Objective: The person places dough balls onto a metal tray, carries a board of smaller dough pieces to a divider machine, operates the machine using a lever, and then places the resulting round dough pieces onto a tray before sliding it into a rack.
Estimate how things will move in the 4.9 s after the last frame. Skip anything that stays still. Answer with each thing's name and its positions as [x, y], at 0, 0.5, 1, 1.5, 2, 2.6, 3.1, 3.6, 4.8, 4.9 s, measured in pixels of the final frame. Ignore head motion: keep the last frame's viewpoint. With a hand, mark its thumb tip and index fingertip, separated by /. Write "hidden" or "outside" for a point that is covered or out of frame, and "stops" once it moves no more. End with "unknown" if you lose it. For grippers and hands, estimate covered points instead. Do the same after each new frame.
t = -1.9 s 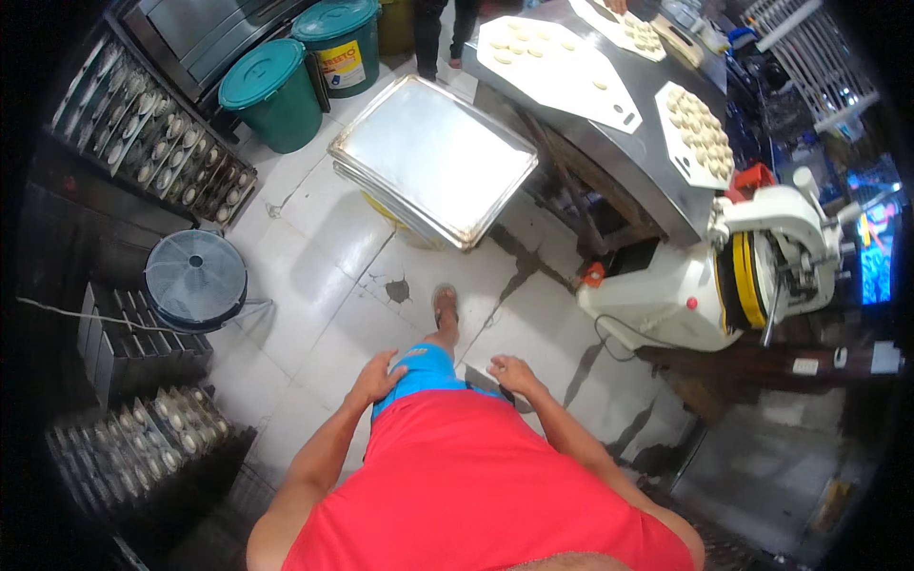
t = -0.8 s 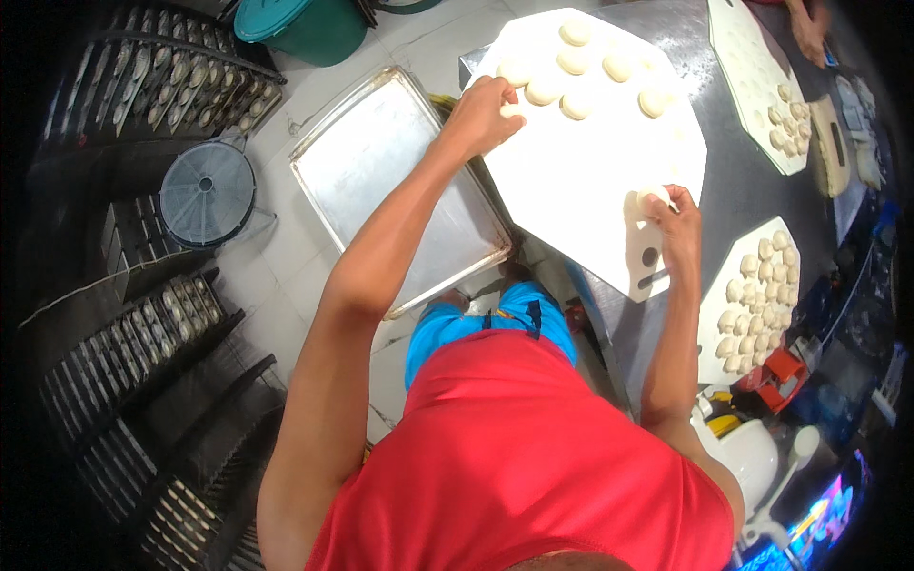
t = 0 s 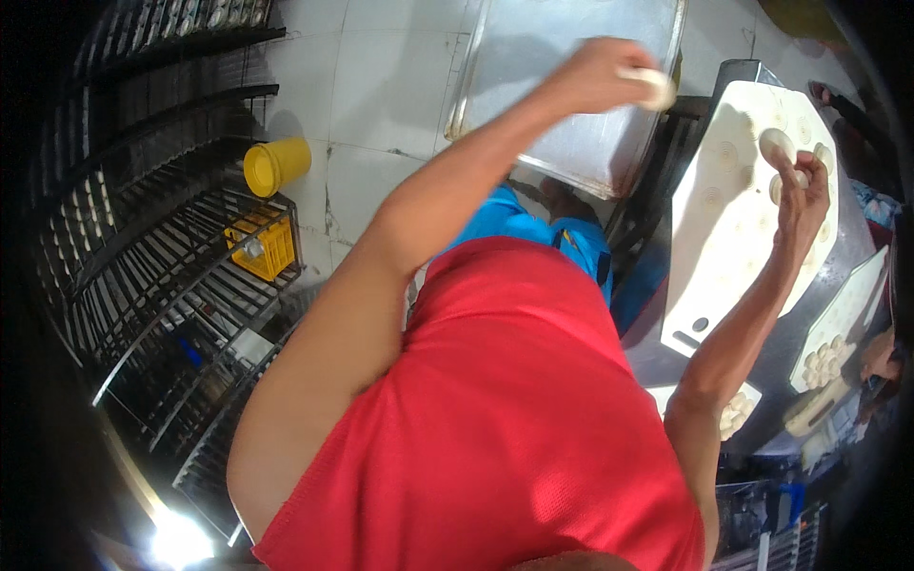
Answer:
round dough ball: hidden hidden [499, 113] [521, 124] [573, 143] hidden hidden [566, 140] stops
round dough ball: [653, 90] [493, 120] stops
round dough ball: hidden hidden hidden [571, 142] [605, 154] stops
round dough ball: [777, 146] [520, 134] [524, 132] hidden hidden hidden hidden [529, 130] stops
round dough ball: [783, 191] [783, 191] [783, 191] [783, 191] [783, 191] [783, 191] hidden hidden [503, 23] [529, 5]
round dough ball: [807, 250] [807, 250] [807, 250] [807, 250] [807, 250] [807, 250] [802, 242] hidden [563, 53] [571, 65]
round dough ball: [817, 209] [817, 209] [817, 209] [817, 209] [817, 209] [817, 209] [817, 209] [807, 208] [503, 83] [503, 83]
left hand: [651, 95]/[651, 79] [491, 120]/[490, 105] [497, 121]/[504, 104] [519, 125]/[532, 106] [574, 146]/[589, 129] [571, 174]/[597, 132] [784, 202]/[791, 175] [802, 173]/[801, 163] [508, 26]/[515, 15] [532, 9]/outside
right hand: [773, 149]/[786, 153] [521, 137]/[531, 123] [530, 131]/[543, 127] [560, 135]/[576, 125] [610, 154]/[628, 137] [621, 187]/[640, 163] [804, 235]/[805, 244] [811, 205]/[810, 210] [545, 46]/[562, 38] [560, 59]/[575, 55]

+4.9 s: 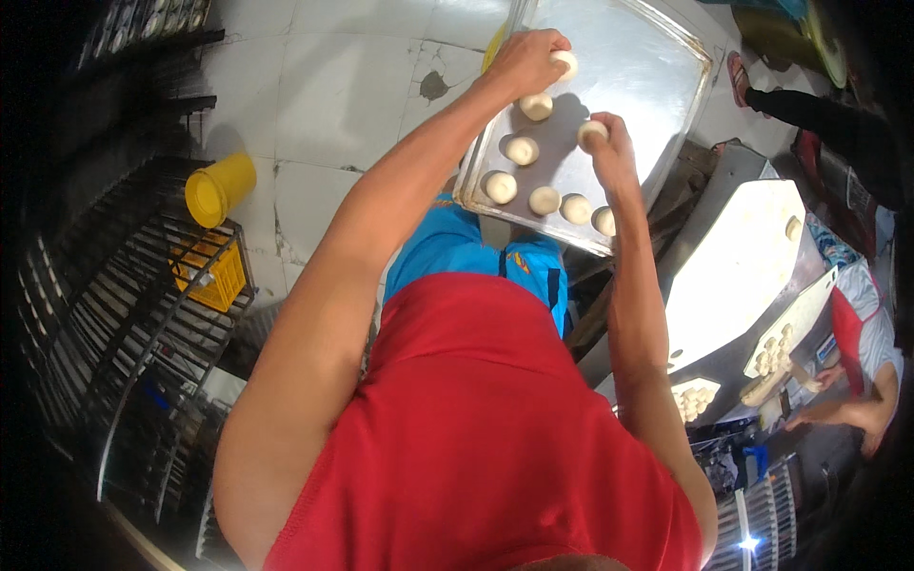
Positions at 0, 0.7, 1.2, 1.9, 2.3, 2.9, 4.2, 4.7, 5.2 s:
round dough ball: [593, 136] [567, 16] [586, 17] stops
round dough ball: [793, 228] [793, 228] [793, 228] [778, 206] [671, 193] [591, 169] stops
white octagonal board of rough dough pieces: [691, 401] [691, 401] [691, 401] [691, 401] [691, 401] [691, 401] [691, 401] [691, 401] [655, 408]
left hand: [560, 65]/[561, 49] [469, 133]/[457, 109] [536, 104]/[538, 86] [515, 153]/[504, 111] [505, 204]/[494, 161] [514, 231]/[522, 186] [524, 235]/[556, 195] [553, 273]/[588, 253] [568, 324]/[589, 321]
right hand: [583, 127]/[591, 117] [566, 8]/outside [604, 64]/[617, 50] [785, 207]/[783, 203] [676, 195]/[680, 186] [582, 192]/[601, 170] [594, 256]/[634, 244] [607, 396]/[621, 400] [596, 384]/[608, 392]

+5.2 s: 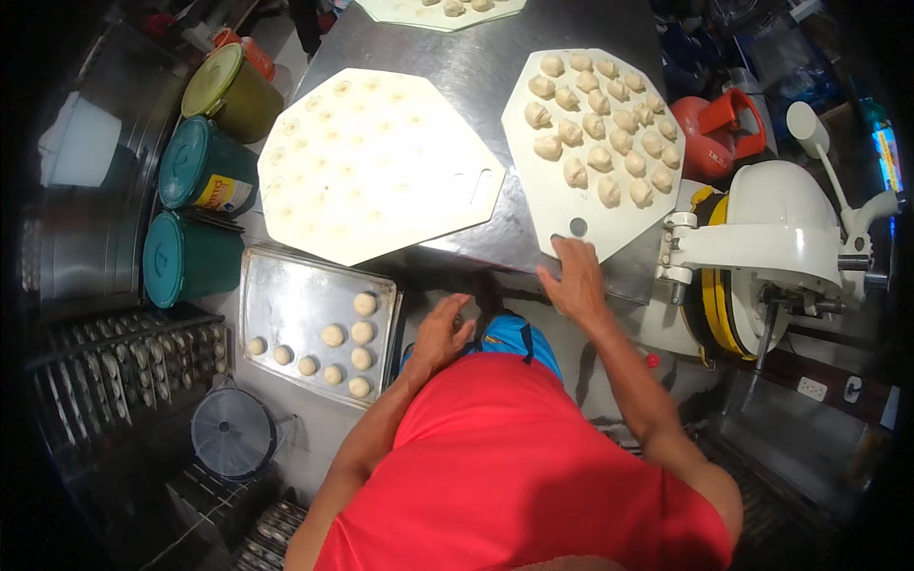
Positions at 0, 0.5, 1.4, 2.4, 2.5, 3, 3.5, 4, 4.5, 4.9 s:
white octagonal dimpled board: [371, 164] [371, 164] [353, 123] [301, 93] stops
white octagonal board of rough dough pieces: [596, 143] [543, 182] [552, 256] [652, 430] [658, 431] [693, 428] [659, 403] [653, 397] [632, 384] [563, 317]
left hand: [470, 322]/[466, 298] [388, 273]/[367, 234] [370, 229]/[351, 194] [558, 371]/[578, 368] [567, 368]/[587, 367] [618, 331]/[630, 332] [571, 360]/[583, 360] [560, 373]/[570, 364] [524, 392]/[537, 371] [516, 377]/[526, 357]
right hand: [547, 267]/[560, 244] [586, 264]/[576, 281] [557, 341]/[561, 336] [648, 484]/[637, 478] [650, 485]/[639, 479] [661, 491]/[650, 490] [651, 488]/[638, 485] [656, 475]/[642, 474] [663, 427]/[650, 428] [666, 390]/[653, 389]

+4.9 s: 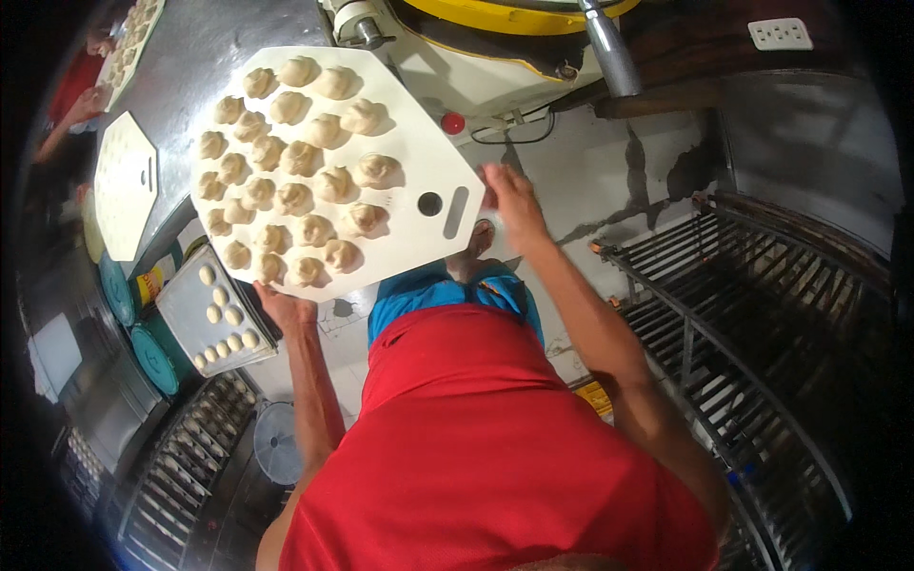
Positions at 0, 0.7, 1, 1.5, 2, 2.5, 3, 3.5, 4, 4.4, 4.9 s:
white octagonal board of rough dough pieces: [314, 171] [310, 175] [311, 175] [312, 176] [312, 177] [310, 176] [310, 176] [309, 178] [309, 179] [310, 178] [265, 181]
small dough scrap: hidden hidden hidden hidden hidden hidden [569, 80] [591, 111] [576, 118] hidden hidden
right hand: [497, 160]/[489, 169] [581, 77]/[587, 78] [574, 77]/[587, 81] [587, 76]/[590, 78] [578, 81]/[580, 80] [592, 75]/[593, 77] [570, 74]/[578, 73] [599, 109]/[596, 106] [585, 104]/[587, 100] [549, 149]/[546, 152] [459, 159]/[451, 176]

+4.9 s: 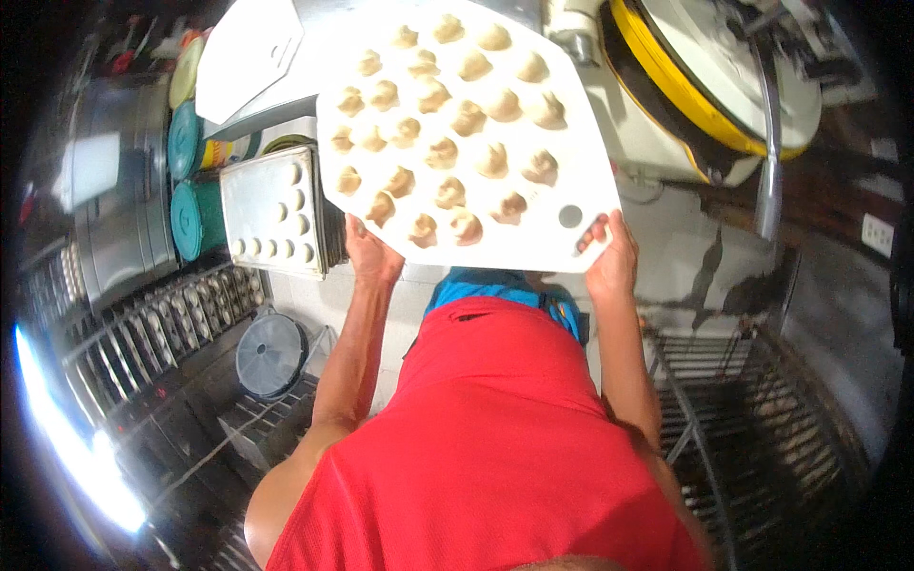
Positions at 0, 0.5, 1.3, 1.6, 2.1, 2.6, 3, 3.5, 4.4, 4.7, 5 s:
white octagonal board of rough dough pieces: [457, 136] [514, 200] [676, 214] [695, 140] [688, 128] [683, 136] stops
short grey-handled lever: [773, 164] [773, 164] [773, 164] [773, 164] [773, 164] [773, 164] [773, 164] [773, 164] [773, 164] [773, 164] [746, 142]
left hand: [347, 210]/[376, 186] [397, 247]/[430, 230] [575, 140]/[606, 139] [608, 107]/[621, 109] [613, 68]/[611, 78] [599, 92]/[597, 99] unknown
right hand: [614, 209]/[599, 220] [663, 289]/[649, 294] [714, 339]/[697, 338] [734, 256]/[721, 260] [729, 192]/[713, 189] [740, 219]/[734, 214] unknown

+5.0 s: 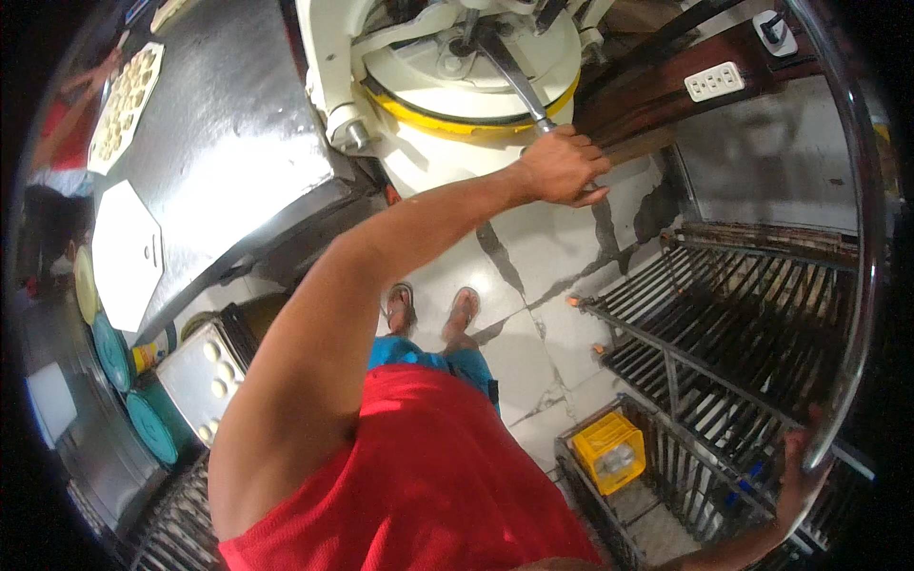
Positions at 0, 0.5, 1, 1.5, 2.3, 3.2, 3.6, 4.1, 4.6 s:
long chrome press lever: [865, 200] [713, 159] [663, 167] [670, 107] [742, 111] [751, 160] [749, 156] stops
lever with red ball knob: [432, 210] [428, 204] [423, 198] [417, 224] [373, 249] stops
left hand: [607, 184]/[598, 165] [625, 167]/[616, 154] [453, 199]/[446, 201] [422, 232]/[420, 233] [383, 254]/[382, 251] stops
right hand: [791, 443]/[807, 423] [659, 360]/[673, 344] [627, 335]/[636, 332] [628, 352]/[639, 340] [636, 361]/[646, 348] [643, 351]/[653, 338] stops

